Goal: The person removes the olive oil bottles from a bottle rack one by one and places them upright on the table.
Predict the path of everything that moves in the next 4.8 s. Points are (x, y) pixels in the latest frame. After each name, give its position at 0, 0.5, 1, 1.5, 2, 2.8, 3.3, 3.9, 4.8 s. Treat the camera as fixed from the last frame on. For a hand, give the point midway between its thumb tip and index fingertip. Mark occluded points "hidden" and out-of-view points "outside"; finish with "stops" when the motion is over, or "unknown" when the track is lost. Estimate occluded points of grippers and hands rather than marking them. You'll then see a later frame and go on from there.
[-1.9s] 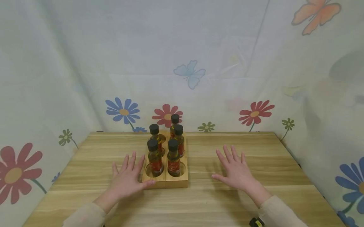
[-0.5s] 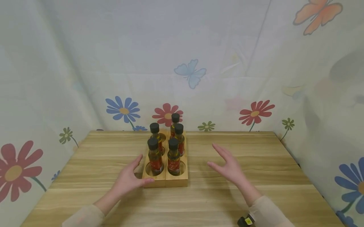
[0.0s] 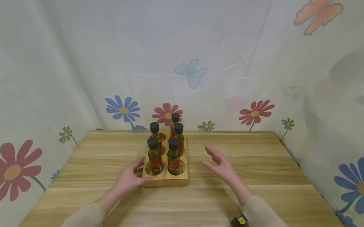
olive oil bottle with black cap and red label: (173, 158) (173, 158) (173, 158) (173, 158) (173, 158) (174, 158) (177, 154) (197, 142) (221, 144)
right hand: (200, 153) (191, 150) (183, 146) (177, 143) (173, 142) (171, 142) (176, 137) (198, 125) (220, 127)

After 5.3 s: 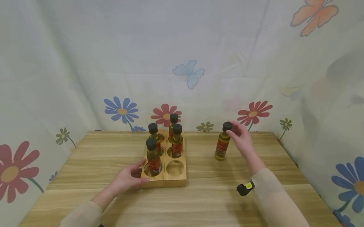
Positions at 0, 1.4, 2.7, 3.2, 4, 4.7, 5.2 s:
right hand: (223, 125) (227, 128) (215, 139) (204, 141) (187, 135) (180, 129) (177, 128)

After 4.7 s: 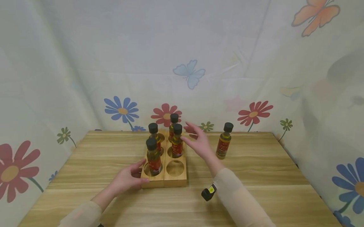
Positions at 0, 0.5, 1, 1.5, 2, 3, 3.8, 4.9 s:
olive oil bottle with black cap and red label: (177, 141) (177, 141) (177, 141) (177, 141) (178, 139) (194, 138) (206, 145) (230, 148)
right hand: (180, 129) (177, 128) (175, 128) (174, 128) (176, 125) (194, 122) (206, 129) (232, 131)

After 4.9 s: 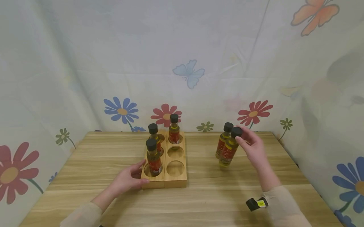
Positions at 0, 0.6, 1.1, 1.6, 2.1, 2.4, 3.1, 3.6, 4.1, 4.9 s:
olive oil bottle with black cap and red label: (230, 148) (239, 146) (240, 144) (238, 143) stops
right hand: (232, 130) (241, 128) (241, 127) (238, 127) (237, 126) (237, 127) (237, 126) (237, 126) (241, 128) (241, 133)

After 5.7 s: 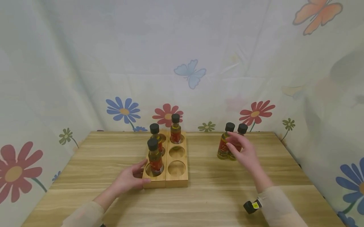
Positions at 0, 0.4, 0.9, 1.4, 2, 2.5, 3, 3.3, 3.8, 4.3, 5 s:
right hand: (223, 138) (212, 139) (204, 139) (198, 137) (189, 130) (184, 128) (181, 122) (180, 120) (176, 117) (173, 117) (172, 118)

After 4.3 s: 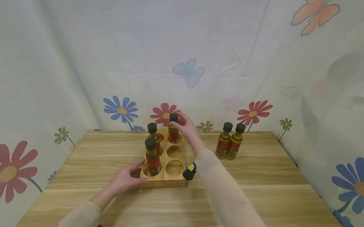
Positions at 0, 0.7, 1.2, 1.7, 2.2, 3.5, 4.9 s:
olive oil bottle with black cap and red label: (173, 129) (174, 129) (175, 128) (181, 124) (188, 127) (209, 144) (226, 150)
right hand: (171, 117) (170, 118) (172, 116) (178, 112) (187, 112) (208, 127) (225, 134)

